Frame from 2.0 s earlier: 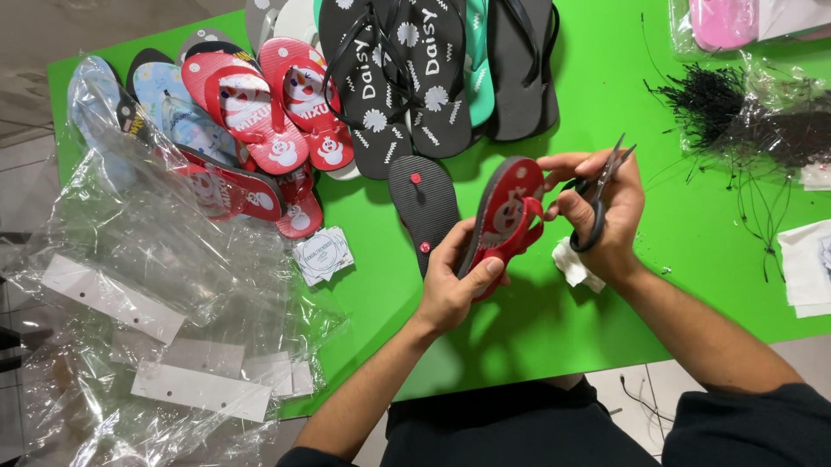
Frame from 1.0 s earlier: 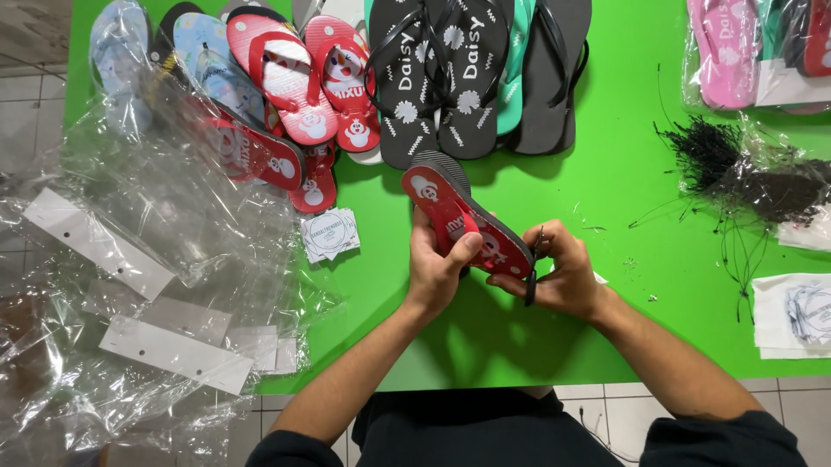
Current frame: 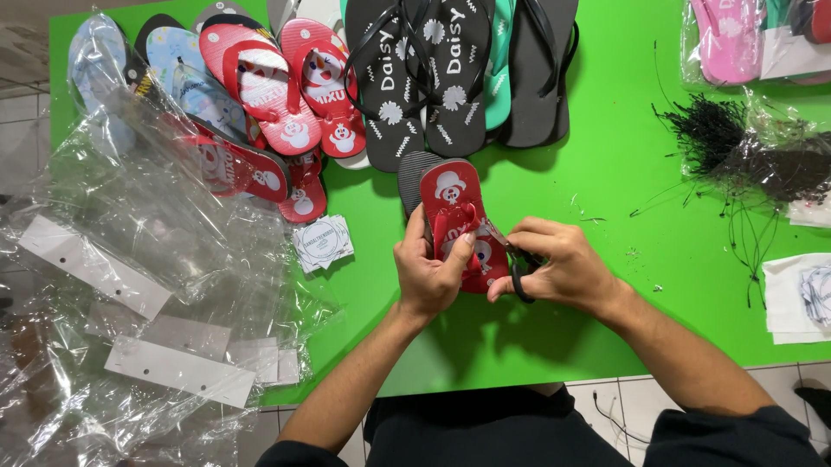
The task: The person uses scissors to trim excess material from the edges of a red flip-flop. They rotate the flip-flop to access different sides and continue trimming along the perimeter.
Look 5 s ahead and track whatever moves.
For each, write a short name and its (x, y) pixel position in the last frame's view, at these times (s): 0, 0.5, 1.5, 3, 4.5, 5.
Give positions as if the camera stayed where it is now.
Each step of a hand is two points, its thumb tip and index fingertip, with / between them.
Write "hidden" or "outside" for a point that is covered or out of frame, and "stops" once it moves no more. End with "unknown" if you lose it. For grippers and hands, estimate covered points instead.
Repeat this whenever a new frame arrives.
red snowman-print flip-flop: (464, 227) (460, 228) (459, 228) (506, 278) (463, 257) (467, 251)
black-handled scissors: (513, 257) (509, 257) (509, 258) (564, 229) (521, 304) (522, 301)
left hand: (469, 236)/(452, 204) (467, 238)/(450, 202) (469, 239)/(451, 202) (510, 293)/(531, 270) (450, 281)/(465, 245) (458, 266)/(473, 236)
right hand: (481, 292)/(505, 258) (484, 292)/(505, 262) (480, 290)/(498, 260) (539, 209)/(544, 216) (483, 331)/(513, 292) (485, 329)/(509, 288)

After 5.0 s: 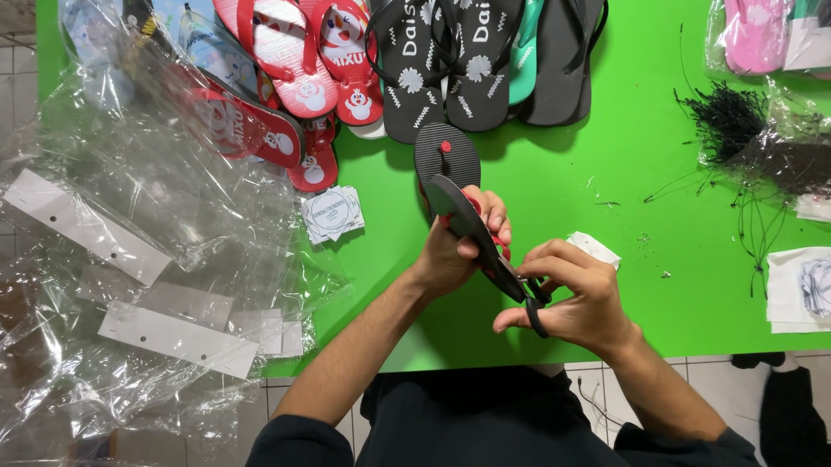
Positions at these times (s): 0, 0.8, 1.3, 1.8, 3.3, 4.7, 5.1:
right hand: (492, 319)/(519, 278) (486, 317)/(516, 280) (488, 312)/(522, 277) (491, 314)/(521, 279) (488, 311)/(516, 277) (487, 308)/(517, 274) (488, 303)/(518, 273)

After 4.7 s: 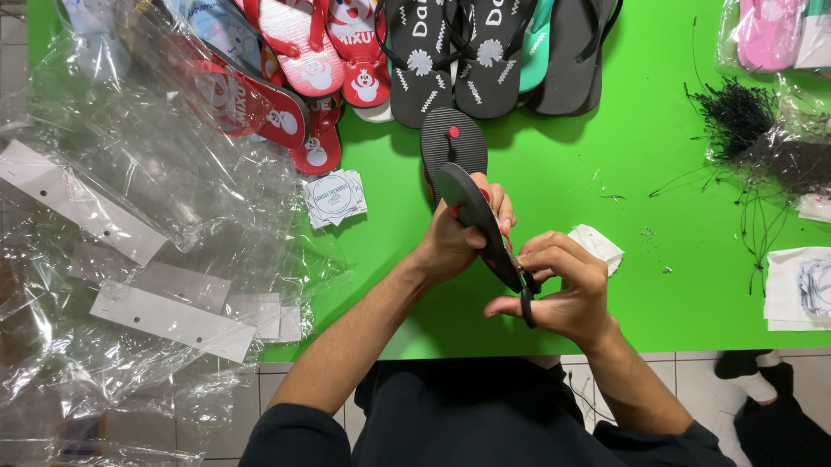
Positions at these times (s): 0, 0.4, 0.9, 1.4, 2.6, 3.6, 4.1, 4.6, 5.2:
red snowman-print flip-flop: (482, 228) (483, 228) (478, 220) (482, 225) (487, 228) (497, 231) (552, 287) (538, 252) (537, 248)
black-handled scissors: (525, 282) (524, 278) (540, 283) (525, 277) (524, 278) (540, 280) (608, 275) (633, 254) (612, 304)
left hand: (479, 251)/(482, 216) (482, 251)/(483, 217) (483, 241)/(477, 212) (491, 250)/(482, 214) (492, 256)/(485, 218) (518, 278)/(492, 232) (558, 292)/(553, 291) (548, 272)/(530, 293) (546, 270)/(532, 291)
right hand: (489, 300)/(521, 268) (490, 295)/(522, 266) (497, 284)/(545, 268) (484, 293)/(525, 262) (481, 295)/(520, 264) (502, 280)/(542, 260) (586, 248)/(620, 259) (602, 252)/(630, 242) (583, 337)/(596, 293)

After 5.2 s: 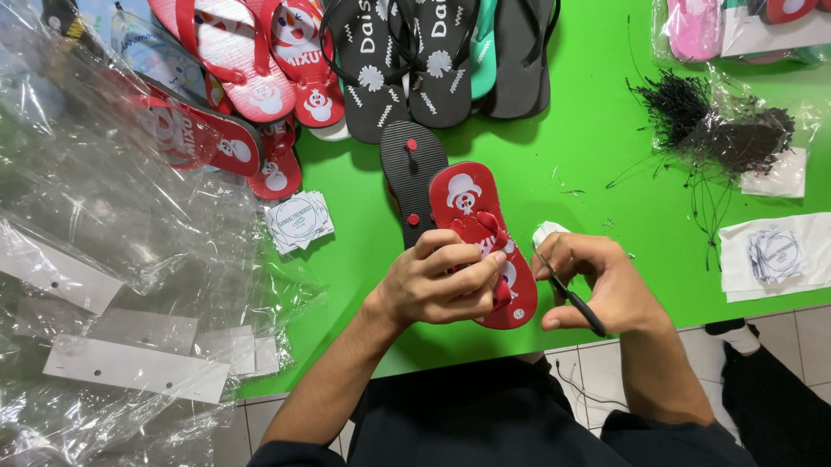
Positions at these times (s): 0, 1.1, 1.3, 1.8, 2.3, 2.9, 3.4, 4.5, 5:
red snowman-print flip-flop: (483, 245) (473, 243) (475, 243) (471, 243) (475, 244) (476, 243) (476, 242) (465, 281) (461, 287)
black-handled scissors: (564, 291) (535, 279) (533, 279) (529, 276) (531, 276) (540, 276) (532, 275) (524, 265) (521, 275)
left hand: (493, 266)/(483, 287) (476, 266)/(477, 291) (477, 266)/(476, 290) (470, 262)/(475, 292) (477, 261)/(476, 291) (477, 259)/(477, 290) (477, 258)/(477, 289) (457, 295)/(456, 290) (459, 312)/(455, 293)
right hand: (539, 326)/(548, 282) (511, 320)/(532, 275) (503, 322)/(527, 274) (506, 318)/(527, 276) (505, 318)/(526, 274) (511, 317)/(531, 272) (507, 314)/(530, 272) (525, 245)/(535, 261) (521, 251)/(531, 269)

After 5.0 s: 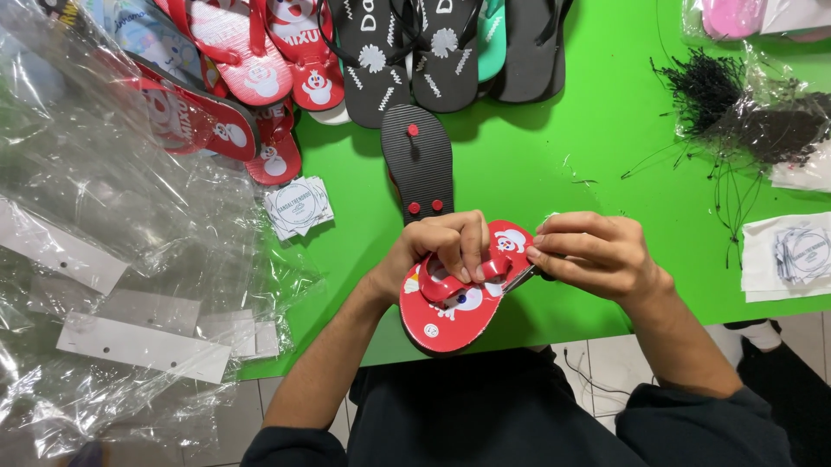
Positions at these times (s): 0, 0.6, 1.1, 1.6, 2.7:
black-handled scissors: (532, 270) (521, 280) (519, 283) stops
right hand: (533, 245)/(544, 263) (514, 263)/(529, 271) (516, 264)/(528, 275) (517, 267)/(524, 278) (517, 272)/(523, 281)

